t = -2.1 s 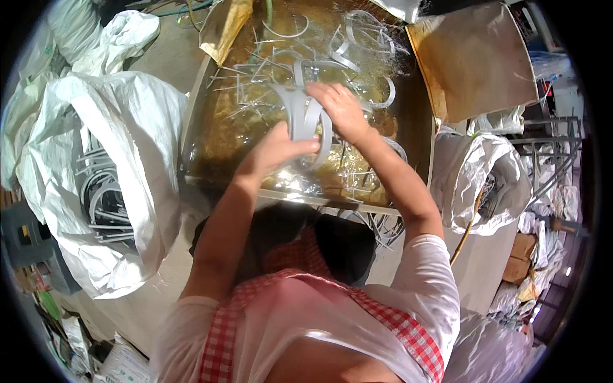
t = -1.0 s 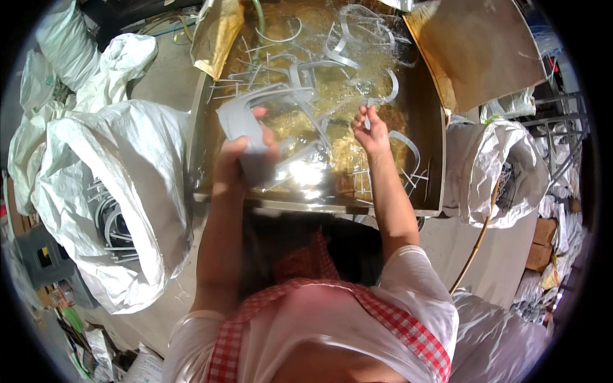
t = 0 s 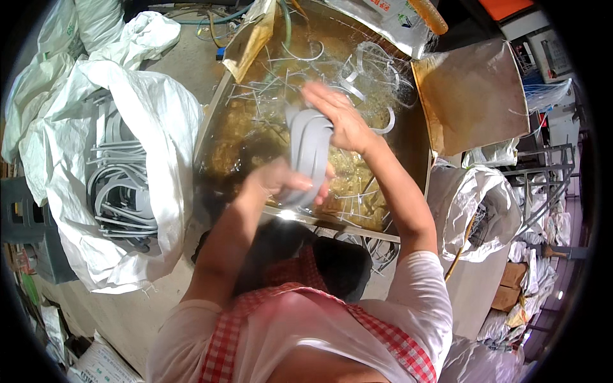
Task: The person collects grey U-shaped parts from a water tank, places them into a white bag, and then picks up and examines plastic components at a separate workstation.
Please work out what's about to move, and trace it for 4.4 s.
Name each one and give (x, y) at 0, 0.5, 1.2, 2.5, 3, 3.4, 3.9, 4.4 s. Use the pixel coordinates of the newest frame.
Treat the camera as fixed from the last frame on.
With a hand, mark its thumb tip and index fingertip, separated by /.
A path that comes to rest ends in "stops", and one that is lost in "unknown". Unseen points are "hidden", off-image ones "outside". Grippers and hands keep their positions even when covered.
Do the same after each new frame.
bundle of grey U-shaped plastic parts: (308, 151) (315, 99) (285, 82) (244, 76) (120, 193) (115, 200) stops
large white woven sack: (120, 172) (120, 172) (120, 172) (120, 172) (104, 181) (116, 179) stops
left hand: (306, 183)/(331, 169) (307, 147)/(265, 91) (286, 130)/(281, 120) (161, 258)/(58, 182) (39, 236)/(41, 216) (139, 341)/(137, 324) (326, 178)/(327, 170) (316, 178)/(317, 172)
right hand: (314, 121)/(308, 93) (341, 108)/(339, 96) (387, 153)/(320, 118) (260, 73)/(271, 39) (134, 182)/(134, 148) (190, 141)/(192, 120) (324, 152)/(329, 143) (289, 92)/(322, 82)

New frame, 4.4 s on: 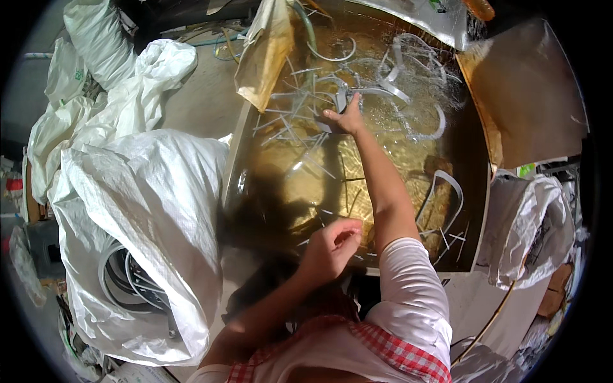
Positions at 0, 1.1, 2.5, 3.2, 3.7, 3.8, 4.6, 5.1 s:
bundle of grey U-shaped plastic parts: hidden (363, 183) (354, 201) (351, 183) (361, 212) (352, 210) (311, 192) (330, 185)
grey U-shaped plastic part: hidden hidden (438, 260) (438, 260) (438, 260) (438, 260) (414, 154) (359, 236)
left hand: (357, 236)/(359, 225) (367, 201)/(352, 173) (357, 222)/(355, 192) (337, 188)/(324, 162) (354, 210)/(369, 185) (337, 213)/(345, 196) (293, 175)/(296, 170) (330, 221)/(344, 201)
right hand: (322, 113)/(359, 95) (364, 213)/(378, 175) (368, 203)/(359, 185) (372, 194)/(371, 186) (353, 221)/(360, 204) (368, 205)/(378, 190) (387, 201)/(389, 189) (362, 224)/(355, 223)

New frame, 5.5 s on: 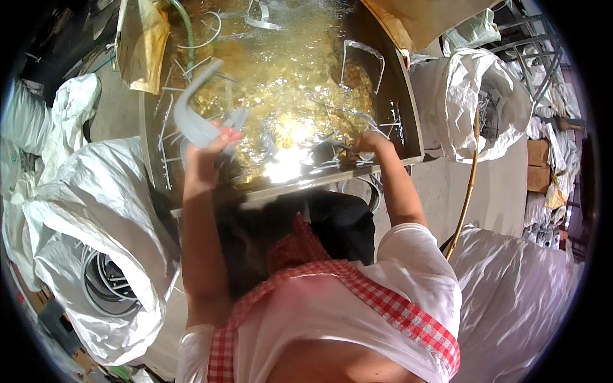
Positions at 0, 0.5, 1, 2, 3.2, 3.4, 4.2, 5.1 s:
bundle of grey U-shaped plastic parts: (196, 120) (204, 117) (236, 129) (203, 114) (200, 148) (196, 144) (248, 133) (207, 133)
left hand: (222, 134)/(221, 124) (252, 128)/(241, 119) (234, 126)/(244, 112) (255, 127)/(241, 110) (199, 141)/(204, 135) (201, 130)/(201, 123) (275, 137)/(263, 119) (239, 132)/(238, 124)
right hand: (351, 152)/(356, 145) (382, 76)/(382, 81) (293, 113)/(277, 126) (299, 117)/(302, 113) (242, 67)/(244, 56) (265, 87)/(271, 82) (239, 86)/(237, 93) (289, 41)/(291, 36)

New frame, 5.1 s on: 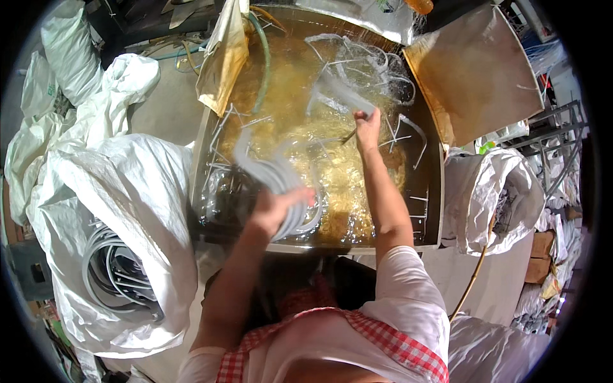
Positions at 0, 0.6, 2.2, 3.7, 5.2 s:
bundle of grey U-shaped plastic parts: (273, 180) (314, 186) (271, 111) (276, 118) hidden
left hand: (304, 191)/(303, 183) (325, 207)/(341, 184) (272, 163)/(252, 149) (291, 170)/(262, 142) unknown
right hand: (357, 116)/(361, 113) (320, 154)/(305, 130) (337, 183)/(336, 157) (455, 201)/(460, 192) (40, 133)/(78, 105)

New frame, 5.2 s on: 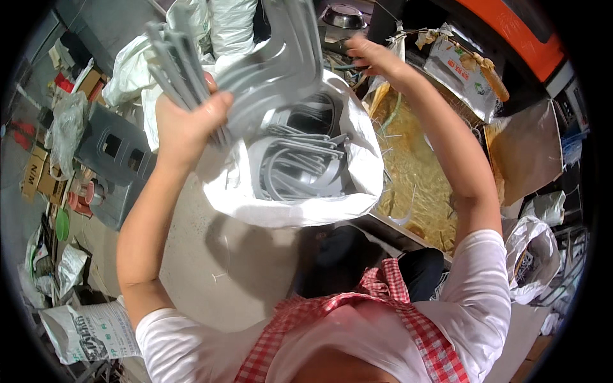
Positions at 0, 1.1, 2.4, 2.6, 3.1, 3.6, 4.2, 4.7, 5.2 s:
bundle of grey U-shaped plastic parts: (249, 81) (293, 109) (316, 111) stops
long bamboo stick: (512, 275) (512, 275) (513, 295) (504, 232) (505, 210) (507, 226) (480, 171) (469, 218) (459, 181)
left hand: (235, 100)/(222, 90) (300, 155)/(301, 124) (437, 237)/(438, 227) (436, 236)/(438, 225) (429, 236)/(433, 226) (429, 240)/(431, 231) (426, 236)/(428, 226) (425, 234)/(427, 224) (425, 231)/(428, 222)
right hand: (350, 46)/(344, 53) (401, 113)/(402, 108) (465, 352)/(458, 356) (495, 290)/(493, 299) (494, 191)/(495, 190) (510, 239)/(507, 221) (481, 190)/(482, 178) (475, 248)/(477, 238) (463, 221)/(466, 208)

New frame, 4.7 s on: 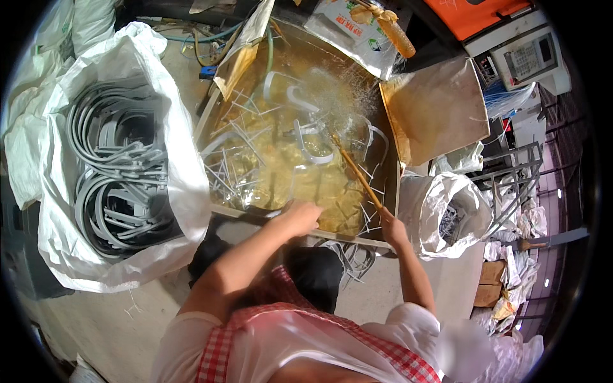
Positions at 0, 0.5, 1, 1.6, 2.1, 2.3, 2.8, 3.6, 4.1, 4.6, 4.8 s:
long bamboo stick: (369, 191) (348, 156) (352, 195) (381, 227) (438, 285) (442, 291) (436, 256) stops
grey U-shaped plastic part: hidden hidden hidden (368, 144) (368, 144) (368, 144) (368, 144) (378, 147) (303, 169) (311, 133) (326, 155)
grey U-shaped plastic part: hidden hidden hidden hidden hidden hidden hidden (377, 157) (330, 161) (324, 186) (332, 199)
left hand: (314, 225)/(314, 212) (313, 221)/(315, 209) (313, 220)/(314, 211) (311, 224)/(313, 209) (311, 222)/(314, 207) (308, 224)/(310, 207) (301, 224)/(304, 209) (314, 221)/(314, 203) (301, 155)/(302, 156) (308, 160)/(304, 149) (316, 188)/(316, 171)
right hand: (383, 221)/(383, 209) (361, 198)/(362, 182) (358, 216)/(358, 200) (387, 275)/(391, 260) (413, 333)/(423, 324) (424, 328)/(431, 321) (374, 193)/(377, 191) (363, 165)/(366, 166) (316, 197)/(318, 189) (355, 170)/(357, 173) (348, 160)/(346, 167)

